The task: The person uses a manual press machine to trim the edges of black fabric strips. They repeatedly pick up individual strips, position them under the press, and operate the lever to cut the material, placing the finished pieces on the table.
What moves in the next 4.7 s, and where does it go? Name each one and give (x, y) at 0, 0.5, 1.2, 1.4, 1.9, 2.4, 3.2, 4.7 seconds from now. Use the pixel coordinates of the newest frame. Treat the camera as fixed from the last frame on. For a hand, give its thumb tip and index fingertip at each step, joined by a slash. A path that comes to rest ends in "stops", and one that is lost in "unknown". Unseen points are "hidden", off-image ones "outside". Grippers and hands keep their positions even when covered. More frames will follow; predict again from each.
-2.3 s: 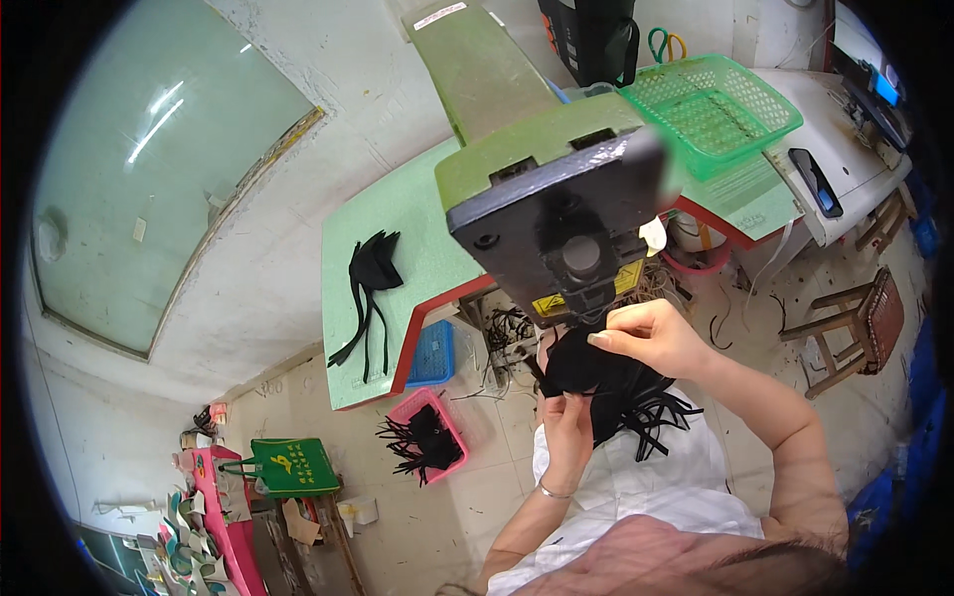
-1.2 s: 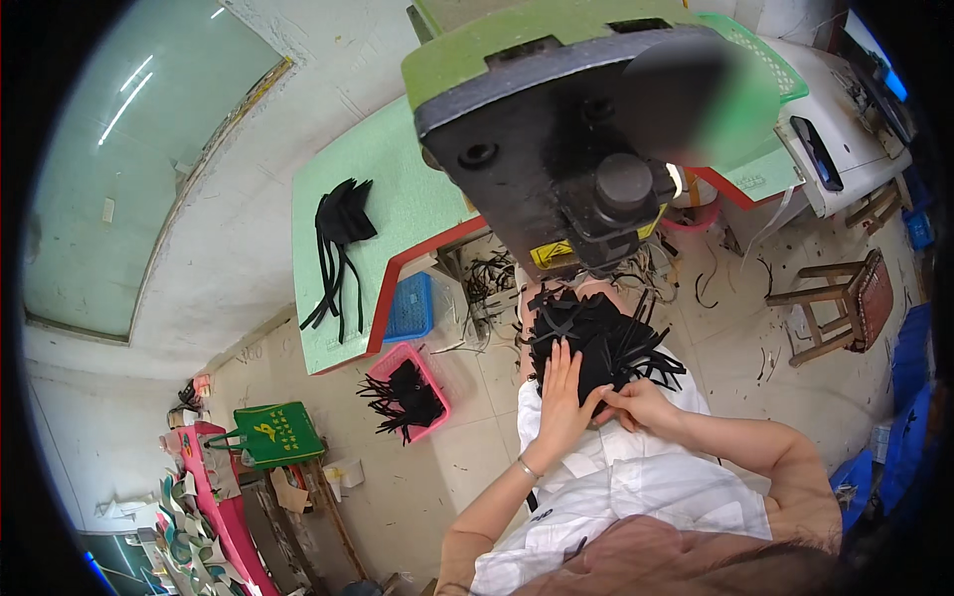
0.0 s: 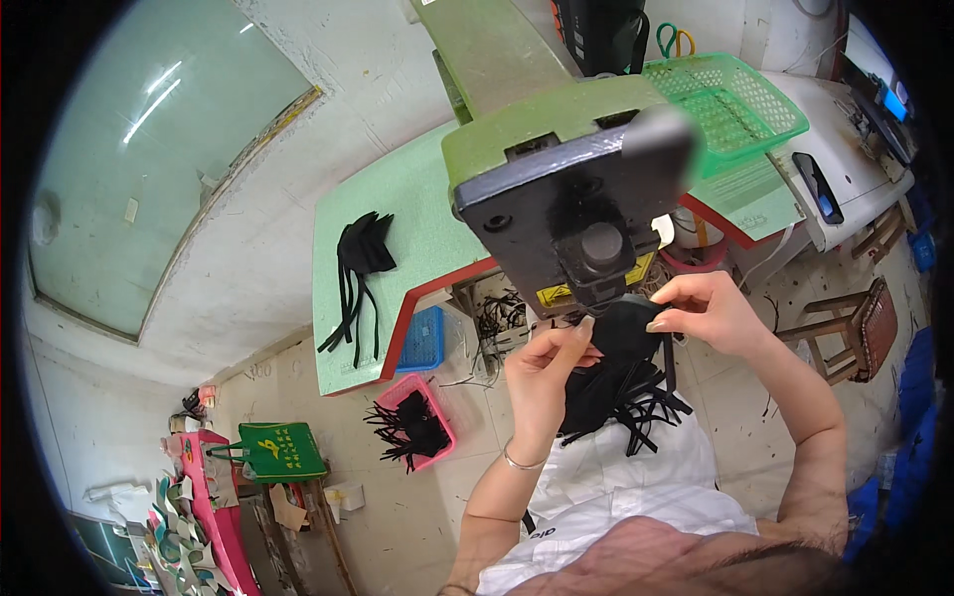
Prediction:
black fabric piece with strap: (625, 331) (578, 341) (581, 338) (583, 338) (579, 353) (336, 241) (359, 247) hidden
black fabric piece with strap: hidden hidden hidden hidden hidden hidden (599, 393) (621, 331)
left hand: (580, 329)/(588, 334) (566, 334)/(563, 326) (564, 345)/(556, 326) (561, 348)/(549, 340) (568, 384)/(569, 368) (338, 260)/(330, 258) (606, 412)/(584, 382) (580, 336)/(594, 332)
right hand: (656, 323)/(649, 309) (607, 320)/(607, 294) (602, 321)/(621, 315) (622, 300)/(626, 315) (600, 330)/(610, 340) (615, 399)/(610, 406) (632, 397)/(619, 420) (657, 333)/(648, 316)

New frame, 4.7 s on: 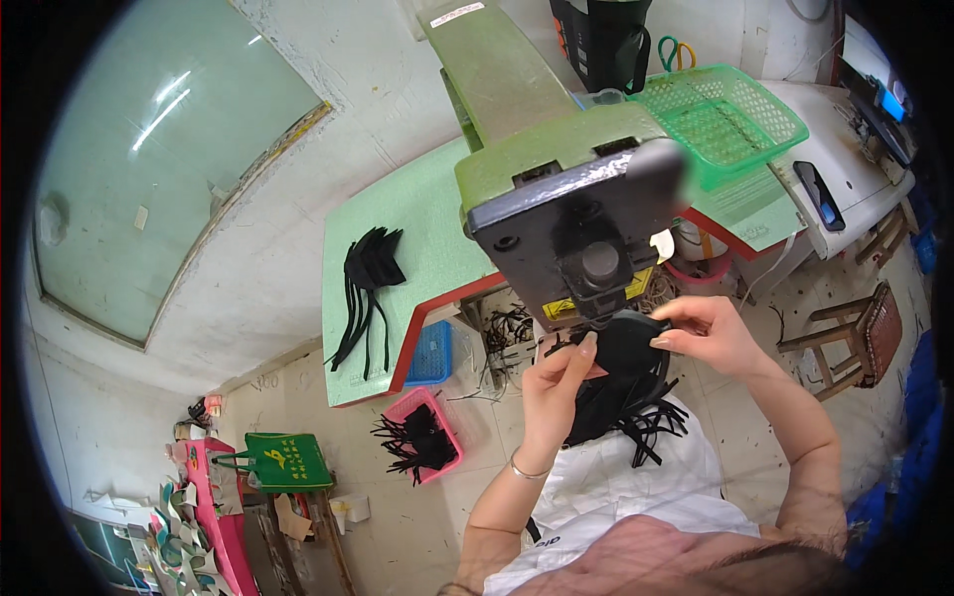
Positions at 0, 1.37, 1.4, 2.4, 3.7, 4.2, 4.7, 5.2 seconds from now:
black fabric piece with strap: (625, 343) (596, 347) (594, 349) (358, 267) (363, 265) hidden hidden hidden
black fabric piece with strap: hidden hidden hidden hidden (634, 341) (594, 346) (569, 340) (576, 344)
left hand: (586, 349)/(599, 345) (566, 364)/(556, 358) (564, 367)/(555, 361) (340, 293)/(317, 293) (598, 344)/(606, 345) (566, 358)/(569, 350) (564, 347)/(557, 342) (569, 361)/(562, 344)
right hand: (661, 345)/(652, 328) (635, 321)/(644, 344) (632, 327)/(639, 349) (614, 442)/(609, 448) (668, 353)/(665, 345) (629, 342)/(618, 317) (613, 320)/(623, 318) (608, 322)/(620, 317)

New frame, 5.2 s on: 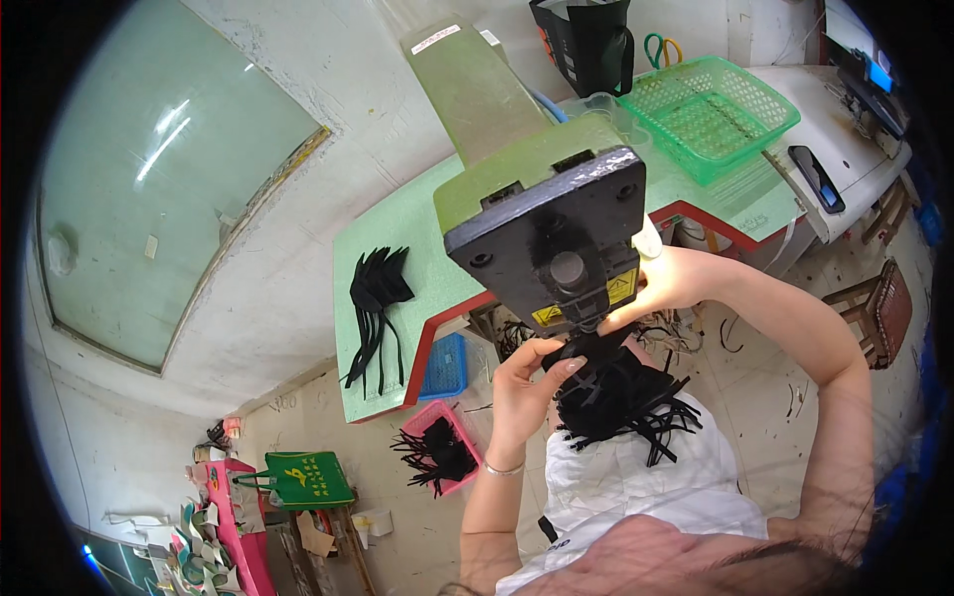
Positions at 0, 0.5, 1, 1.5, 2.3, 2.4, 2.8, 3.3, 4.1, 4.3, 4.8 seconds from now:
black fabric piece with strap: (581, 347) (587, 371) (358, 285) (372, 278) hidden hidden hidden hidden hidden hidden hidden
black fabric piece with strap: hidden hidden hidden hidden (614, 414) (609, 415) (630, 382) (639, 342) (574, 347) (572, 349) (589, 354)
left hand: (576, 364)/(568, 348) (573, 392)/(571, 374) (368, 316)/(372, 318) (590, 358)/(572, 332) (618, 431)/(601, 402) (616, 427)/(595, 401) (640, 387)/(633, 377) (604, 342)/(615, 352) (571, 352)/(570, 345) (566, 352)/(563, 347) (575, 365)/(567, 358)
right hand: (610, 323)/(622, 318) (612, 343)/(621, 355) (623, 379)/(616, 389) (618, 430)/(614, 445) (633, 431)/(621, 447) (636, 428)/(623, 441) (658, 390)/(638, 393) (674, 346)/(667, 340) (613, 323)/(621, 315) (612, 331)/(615, 328) (625, 313)/(639, 323)

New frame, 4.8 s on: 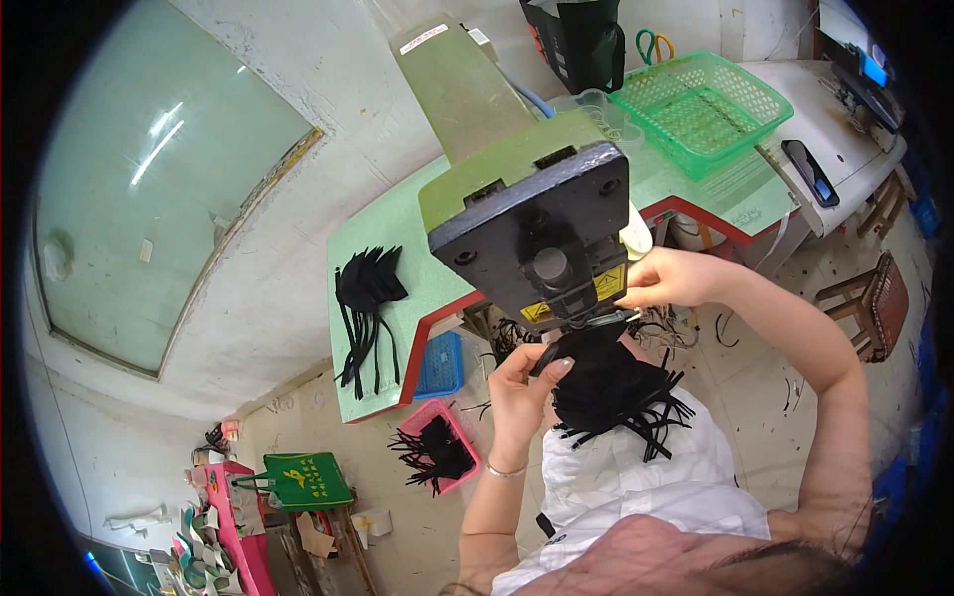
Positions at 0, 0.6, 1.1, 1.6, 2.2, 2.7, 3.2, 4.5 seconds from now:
black fabric piece with strap: (581, 350) (570, 375) (347, 289) (358, 285) hidden hidden hidden hidden
black fabric piece with strap: hidden hidden hidden hidden hidden (629, 403) (629, 336) (571, 351)
left hand: (567, 362)/(560, 355) (574, 408)/(569, 387) (339, 296)/(323, 301) (607, 420)/(593, 391) (612, 434)/(602, 403) (626, 417)/(623, 401) (601, 339)/(609, 351) (556, 348)/(552, 335)
right hand: (617, 309)/(631, 319) (585, 348)/(601, 364) (617, 421)/(618, 436) (614, 429)/(610, 433) (621, 432)/(615, 435) (659, 387)/(651, 408) (660, 344)/(657, 336) (602, 334)/(615, 325)

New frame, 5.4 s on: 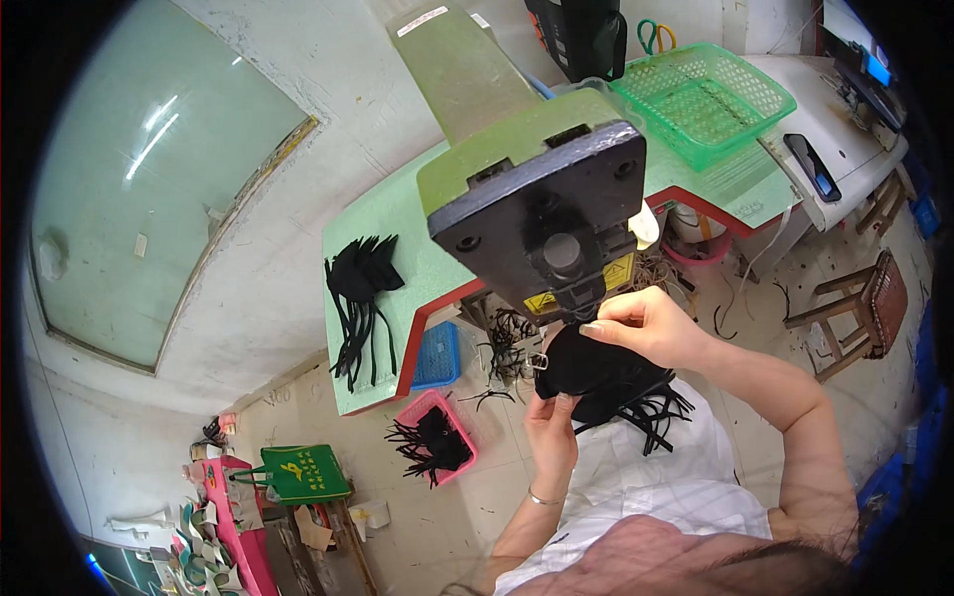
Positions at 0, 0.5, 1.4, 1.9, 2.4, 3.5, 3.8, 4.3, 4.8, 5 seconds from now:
black fabric piece with strap: (578, 362) (590, 358) (357, 262) (376, 247) hidden hidden hidden hidden hidden hidden
black fabric piece with strap: hidden hidden hidden hidden (614, 369) (589, 344) (565, 338) (575, 343) (582, 357) (580, 366)
left hand: (566, 395)/(560, 378) (579, 393)/(575, 375) (352, 262)/(336, 264) (594, 390)/(578, 362) (618, 376)/(608, 363) (570, 346)/(570, 340) (568, 339)/(561, 325) (560, 348)/(553, 334) (564, 379)/(560, 366) (575, 398)/(577, 384)
right hand: (591, 331)/(605, 344) (610, 327)/(629, 346) (612, 417)/(611, 432) (611, 411)/(611, 423) (644, 356)/(617, 364) (614, 318)/(607, 295) (608, 304)/(620, 304) (603, 326)/(611, 310) (616, 322)/(617, 339) (594, 334)/(595, 342)

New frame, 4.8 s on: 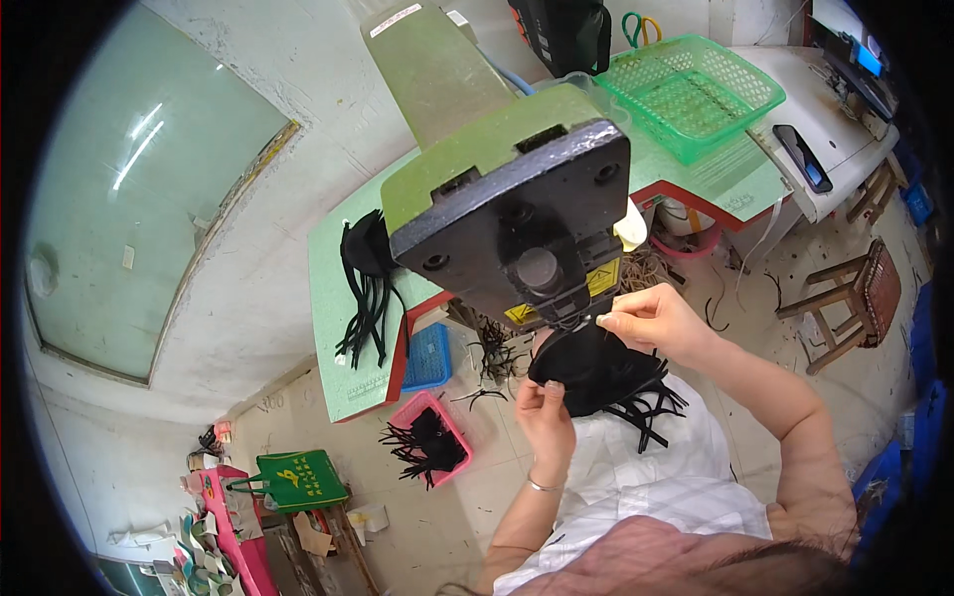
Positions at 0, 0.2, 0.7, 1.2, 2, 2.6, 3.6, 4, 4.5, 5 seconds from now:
black fabric piece with strap: (571, 359) (570, 368) (340, 259) hidden hidden hidden hidden hidden hidden hidden
black fabric piece with strap: hidden hidden hidden hidden (619, 334) (588, 341) (565, 344) (572, 336) (560, 345) (574, 350)
left hand: (553, 381)/(549, 368) (566, 399)/(567, 385) (325, 272)/(314, 275) (597, 407)/(572, 380) (596, 336)/(589, 336) (554, 351)/(557, 347) (563, 345)/(556, 330) (569, 342)/(563, 332) (553, 350)/(543, 337) (551, 355)/(545, 352)
right hand: (605, 323)/(606, 340) (582, 336)/(584, 343) (608, 419)/(602, 428) (598, 425)/(592, 426) (653, 348)/(645, 344) (625, 329)/(609, 304) (605, 309)/(603, 300) (614, 313)/(614, 314) (590, 329)/(608, 320) (626, 324)/(620, 337)

